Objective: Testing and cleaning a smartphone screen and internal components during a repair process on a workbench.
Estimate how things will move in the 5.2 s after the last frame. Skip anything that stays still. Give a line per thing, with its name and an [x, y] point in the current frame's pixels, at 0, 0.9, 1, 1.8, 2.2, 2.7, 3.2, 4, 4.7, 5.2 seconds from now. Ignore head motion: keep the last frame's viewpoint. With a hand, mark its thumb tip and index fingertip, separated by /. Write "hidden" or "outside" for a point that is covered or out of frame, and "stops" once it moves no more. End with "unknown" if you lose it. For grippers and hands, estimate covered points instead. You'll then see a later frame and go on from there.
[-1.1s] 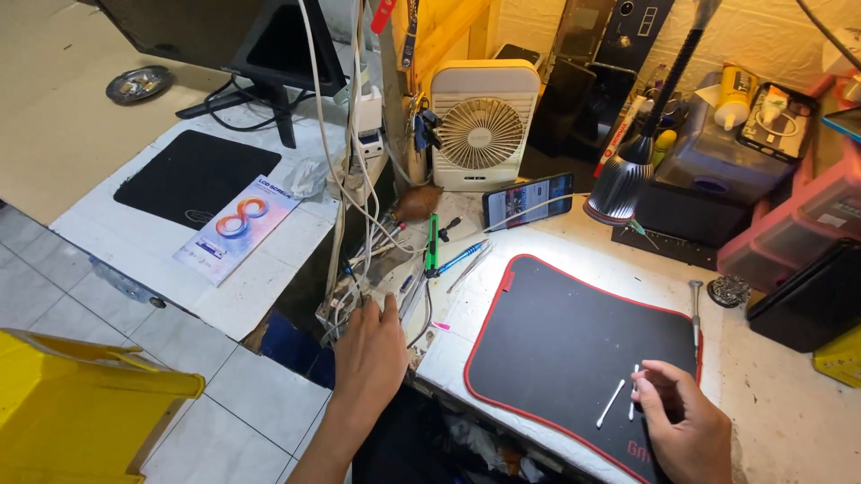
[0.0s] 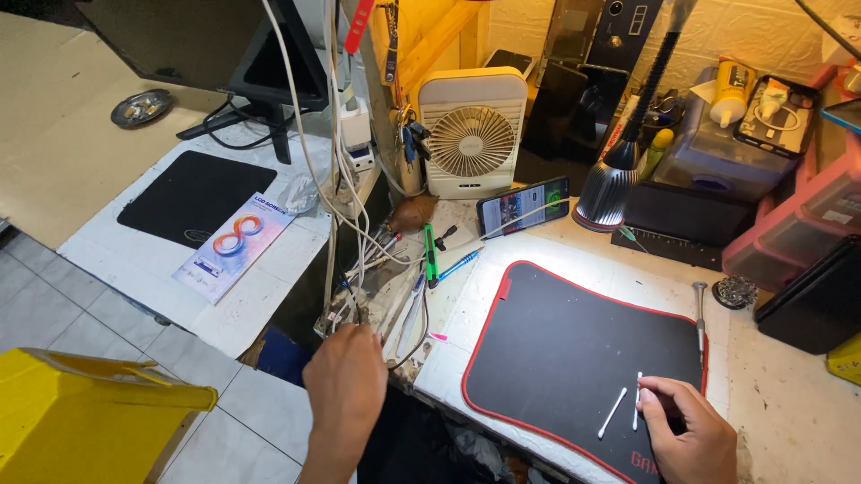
white toothbrush with blue bristles: [406, 316] [413, 303] [410, 302] [409, 305] [408, 306] [411, 306] [414, 344] stops
left hand: [378, 340]/[371, 344] [422, 328]/[401, 333] [424, 334]/[403, 339] [424, 323]/[410, 340] [399, 306]/[388, 309] [403, 304]/[396, 310] [400, 309]/[395, 318] [363, 315]/[364, 324] [385, 291]/[380, 299] [407, 289]/[397, 294]

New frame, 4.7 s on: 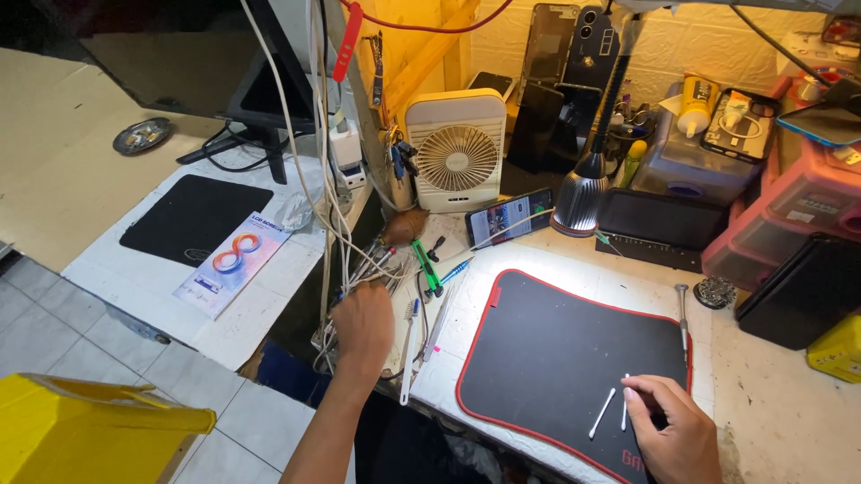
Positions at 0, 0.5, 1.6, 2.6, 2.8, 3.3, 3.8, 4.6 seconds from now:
left hand: [379, 301]/[375, 309] [400, 299]/[391, 304] [369, 322]/[365, 317] [405, 319]/[394, 329] [417, 354]/[398, 368] [370, 325]/[364, 333] [376, 298]/[377, 305] [432, 304]/[428, 299]
right hand: [627, 396]/[625, 381] [629, 397]/[624, 385] [630, 394]/[624, 383] [627, 396]/[624, 383] [628, 394]/[621, 384] [630, 395]/[622, 387] [627, 396]/[621, 384] [498, 319]/[496, 315]

